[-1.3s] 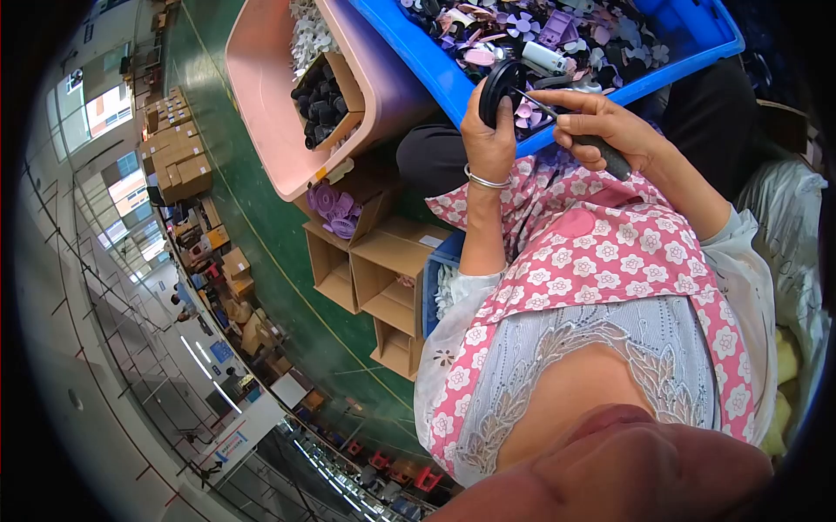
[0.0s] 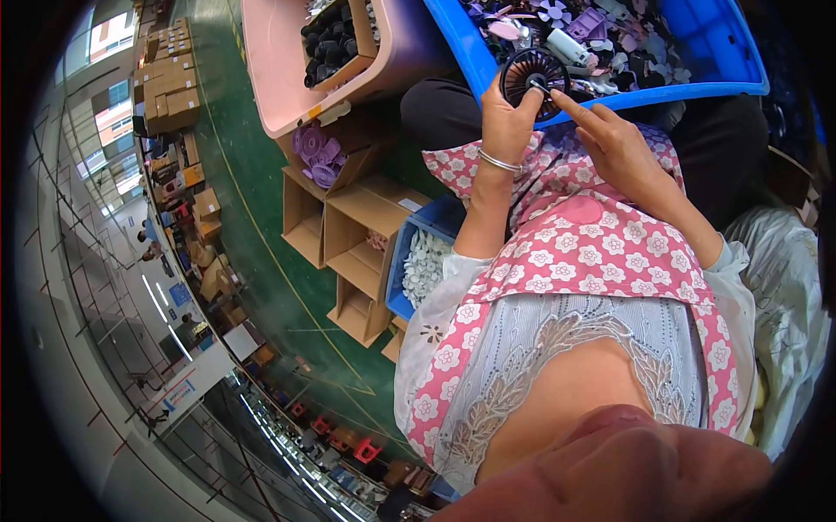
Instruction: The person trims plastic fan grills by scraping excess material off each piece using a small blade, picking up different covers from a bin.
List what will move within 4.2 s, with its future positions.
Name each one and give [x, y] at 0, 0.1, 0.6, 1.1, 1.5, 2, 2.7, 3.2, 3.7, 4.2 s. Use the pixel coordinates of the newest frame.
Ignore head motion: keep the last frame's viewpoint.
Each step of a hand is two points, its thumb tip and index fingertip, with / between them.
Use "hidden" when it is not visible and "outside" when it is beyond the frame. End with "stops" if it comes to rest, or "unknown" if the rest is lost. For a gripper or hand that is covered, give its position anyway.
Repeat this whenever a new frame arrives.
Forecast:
black round fan grill: [534, 82] [534, 83] [534, 81] [539, 86] [548, 83] [552, 82] [571, 64] [603, 40] hidden hidden
dark-handled blade tool: [570, 111] [568, 111] [562, 104] [568, 108] [580, 104] [586, 102] [609, 90] [668, 71] [716, 14] outside
left hand: [539, 88]/[540, 72] [537, 89]/[538, 73] [540, 91]/[537, 70] [540, 92]/[540, 71] [550, 86]/[552, 69] [554, 93]/[558, 73] [569, 72]/[565, 56] [587, 10]/[599, 28] [553, 64]/[540, 47] outside
right hand: [582, 133]/[558, 94] [583, 131]/[557, 90] [588, 134]/[559, 92] [599, 138]/[568, 97] [601, 128]/[569, 85] [601, 123]/[571, 85] [615, 117]/[604, 82] [639, 26]/[629, 36] outside/[696, 9] outside

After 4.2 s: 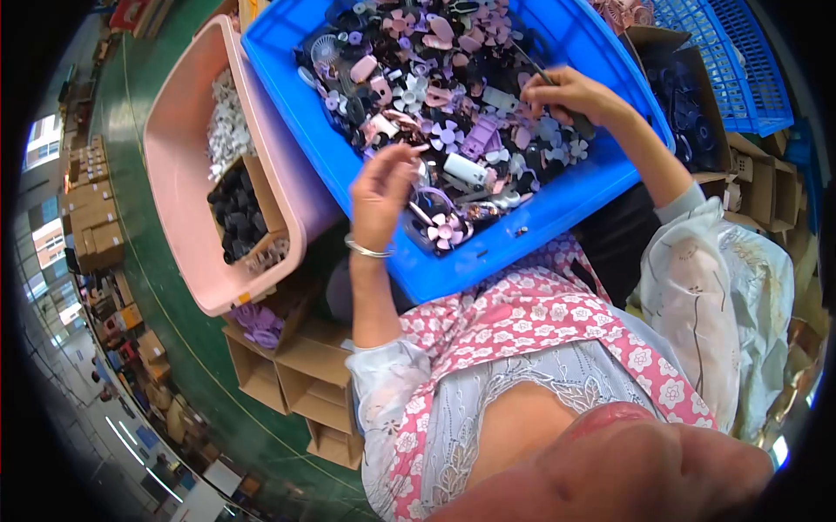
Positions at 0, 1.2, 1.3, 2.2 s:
dark-handled blade tool: [558, 94] [554, 185] [535, 152] hidden
right hand: [530, 93]/[526, 99] [528, 186]/[529, 188] [514, 159]/[515, 163] [485, 146]/[487, 133]

